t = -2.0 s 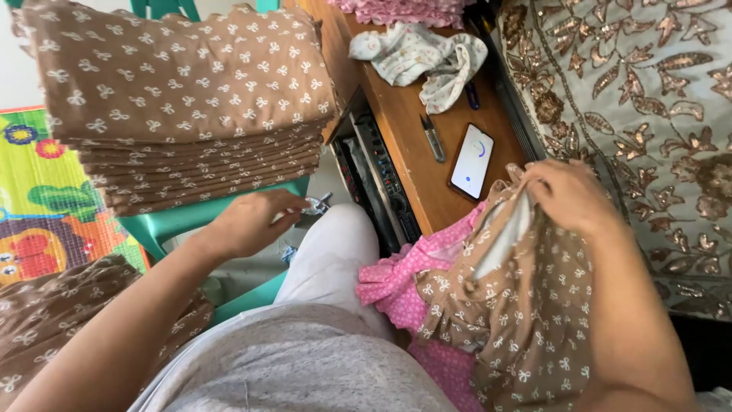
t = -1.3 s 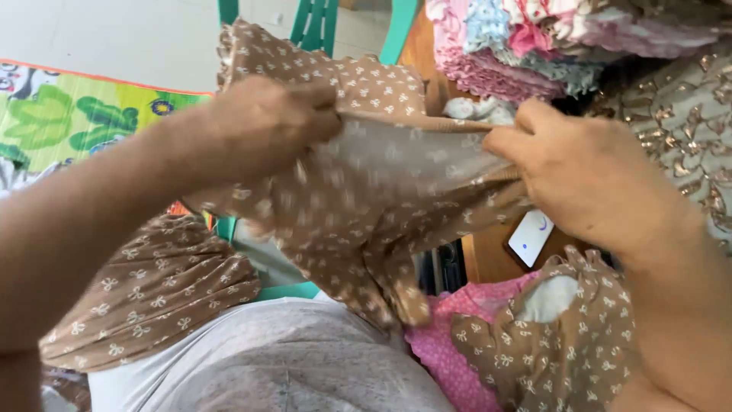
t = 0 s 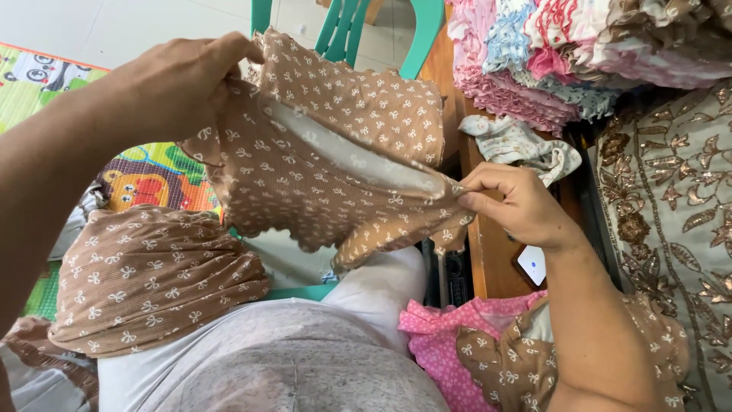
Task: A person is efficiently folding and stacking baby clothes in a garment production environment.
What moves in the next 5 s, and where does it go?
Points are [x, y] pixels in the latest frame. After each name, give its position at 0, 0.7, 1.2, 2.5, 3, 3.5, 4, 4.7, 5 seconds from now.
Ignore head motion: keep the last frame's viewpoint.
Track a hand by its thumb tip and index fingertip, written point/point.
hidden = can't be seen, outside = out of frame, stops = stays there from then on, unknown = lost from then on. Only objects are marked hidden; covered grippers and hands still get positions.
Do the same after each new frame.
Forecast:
brown bow-print baby shirt: [326, 183] [366, 223] [398, 186] [379, 216] [321, 242] [306, 242] [323, 241] [310, 244] [306, 241]
small dark thread snips: [509, 217] [509, 217] [509, 217] [509, 217] [509, 217] [509, 217] [509, 217] [507, 209] [507, 201]
left hand: [233, 85]/[255, 59] [208, 147]/[246, 142] [352, 275]/[346, 259] [298, 193]/[285, 203] [322, 195]/[334, 200] [333, 204]/[340, 211] [343, 214]/[355, 205] [330, 216]/[372, 199] [327, 217]/[370, 198]
right hand: [461, 197]/[456, 202] [450, 193]/[434, 194] [475, 116]/[463, 111] [481, 195]/[471, 190] [377, 249]/[378, 251] [341, 214]/[337, 214] [392, 199]/[389, 203] [504, 211]/[517, 202] [513, 210]/[512, 206]

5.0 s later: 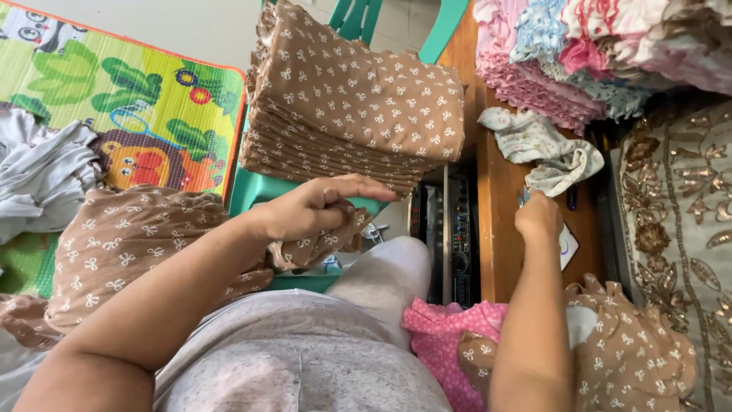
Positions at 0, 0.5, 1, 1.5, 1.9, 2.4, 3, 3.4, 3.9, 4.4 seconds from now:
brown bow-print baby shirt: [320, 240] [317, 247] [315, 243] [308, 232] [276, 215] [279, 223] [284, 221] [290, 219] [304, 182] [315, 177]
small dark thread snips: [524, 199] [385, 212] [395, 206] [483, 193] [535, 201] [495, 227] [507, 225] [513, 224] [521, 223] [521, 223]
left hand: [344, 215]/[391, 198] [343, 227]/[387, 204] [346, 224]/[389, 197] [331, 205]/[368, 175] [271, 188]/[305, 162] [277, 196]/[312, 185] [286, 196]/[330, 185] [312, 180]/[367, 175] [236, 89]/[295, 66] [233, 90]/[255, 81]
right hand: [529, 209]/[527, 204] [384, 224]/[377, 207] [392, 225]/[385, 201] [457, 184]/[455, 191] [525, 207]/[530, 213] [486, 240]/[488, 243] [462, 201]/[481, 187] [489, 199]/[500, 190] [394, 201]/[387, 191] [425, 198]/[452, 207]

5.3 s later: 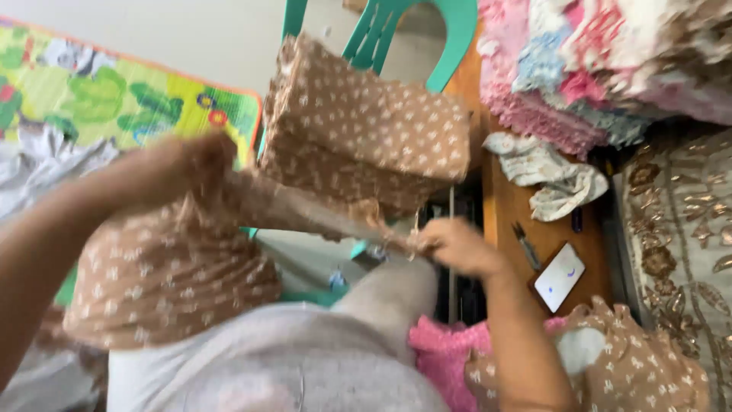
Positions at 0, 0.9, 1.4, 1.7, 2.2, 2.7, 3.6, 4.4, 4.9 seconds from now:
brown bow-print baby shirt: [309, 208] [346, 182] [371, 173] [385, 138] [367, 140] [365, 141] [365, 134] [361, 129] [356, 133]
small dark thread snips: [526, 246] [526, 246] [526, 246] [526, 246] [526, 246] [526, 246] hidden [524, 217] [327, 77]
left hand: [227, 151]/[224, 187] [230, 116]/[260, 127] [294, 73]/[301, 83] outside [318, 9]/[331, 5] [271, 67]/[279, 74] [257, 56]/[260, 61] [260, 38]/[261, 45] [231, 19]/[234, 22]
right hand: [418, 249]/[415, 248] [461, 199]/[464, 203] [534, 161]/[528, 165] [541, 64]/[544, 65] [458, 65]/[454, 73] [426, 112]/[438, 98] [491, 139]/[500, 130] [526, 214]/[525, 210] [313, 82]/[319, 65]

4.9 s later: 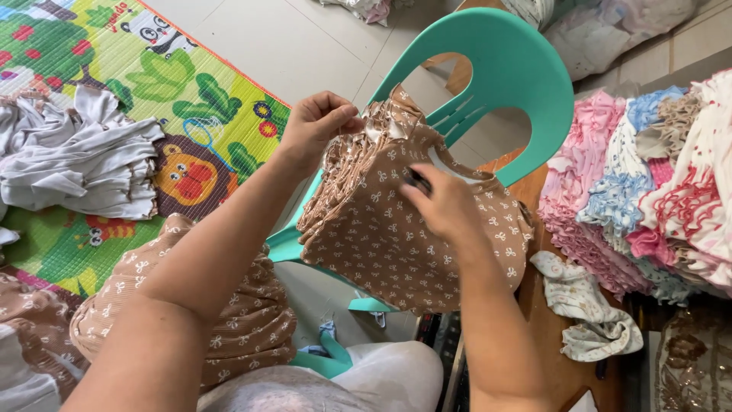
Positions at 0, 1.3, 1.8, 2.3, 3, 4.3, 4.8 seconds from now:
brown bow-print baby shirt: [414, 223] [428, 220] [444, 228] [438, 227] [475, 282] stops
small dark thread snips: [417, 180] [584, 337] [561, 375] stops
brown bow-print baby pants: [240, 315] [240, 315] [240, 315] [240, 315] [240, 315] outside outside
left hand: [354, 110]/[354, 112] [318, 319]/[326, 313] [422, 237]/[426, 227] [409, 198]/[411, 162] [306, 266]/[292, 259] [577, 389]/[541, 364] outside
right hand: [407, 187]/[415, 169] [573, 335]/[586, 343] [535, 273]/[539, 261] [469, 254]/[496, 236] [466, 261]/[473, 257] unknown

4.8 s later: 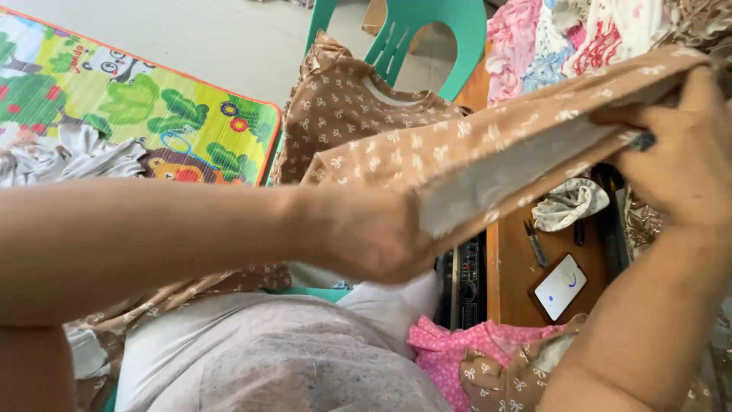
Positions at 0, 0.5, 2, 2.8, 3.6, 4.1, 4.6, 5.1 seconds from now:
small dark thread snips: [535, 244] [535, 244] [535, 244] [535, 244] [529, 232] [422, 212] [415, 204] [417, 205]
brown bow-print baby pants: [457, 166] [409, 163] [331, 200] [325, 216] [319, 217] [334, 224] stops
left hand: [421, 298]/[423, 262] [374, 80]/[371, 92] [345, 188]/[385, 165] [332, 192]/[378, 182] [323, 188]/[365, 177] [342, 199]/[381, 190] [351, 196]/[389, 189] [349, 197]/[389, 191]
right hand: [601, 145]/[604, 109] [567, 169]/[576, 166] [362, 212]/[361, 211] [459, 184]/[455, 190] [530, 246]/[533, 247] [408, 213]/[412, 196] [401, 206]/[405, 188] [405, 203]/[404, 191]

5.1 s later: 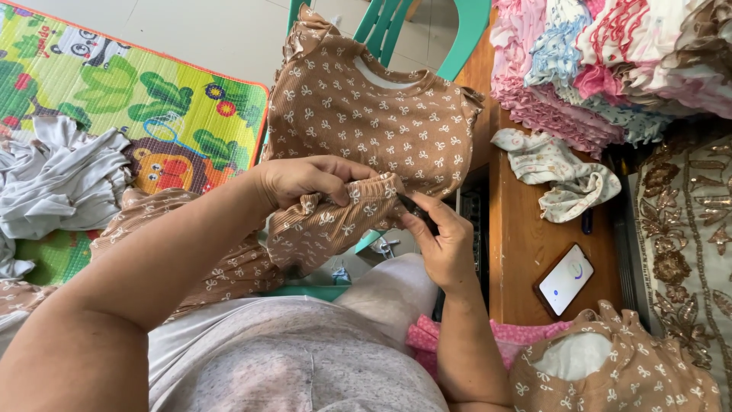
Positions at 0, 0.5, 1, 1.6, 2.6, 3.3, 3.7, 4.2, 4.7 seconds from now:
small dark thread snips: [416, 211] [428, 207] [434, 213] [424, 211] [413, 222] [414, 223] [422, 222] [515, 228] hidden
brown bow-print baby pants: [332, 220] [337, 223] [350, 223] [344, 226] [343, 228] [341, 230] [347, 229] [340, 194] [335, 202]
left hand: [341, 205]/[385, 196] [343, 210]/[385, 200] [355, 212]/[389, 201] [353, 217]/[396, 207] [354, 218]/[392, 208] [351, 220]/[393, 210] [364, 223]/[392, 202] [335, 172]/[376, 131] [344, 177]/[403, 138]
right hand: [403, 211]/[402, 195] [419, 204]/[416, 196] [406, 202]/[408, 213] [408, 217]/[418, 198] [396, 224]/[401, 206] [391, 224]/[399, 209] [382, 227]/[390, 217] [493, 225]/[507, 205] [534, 213]/[542, 205]

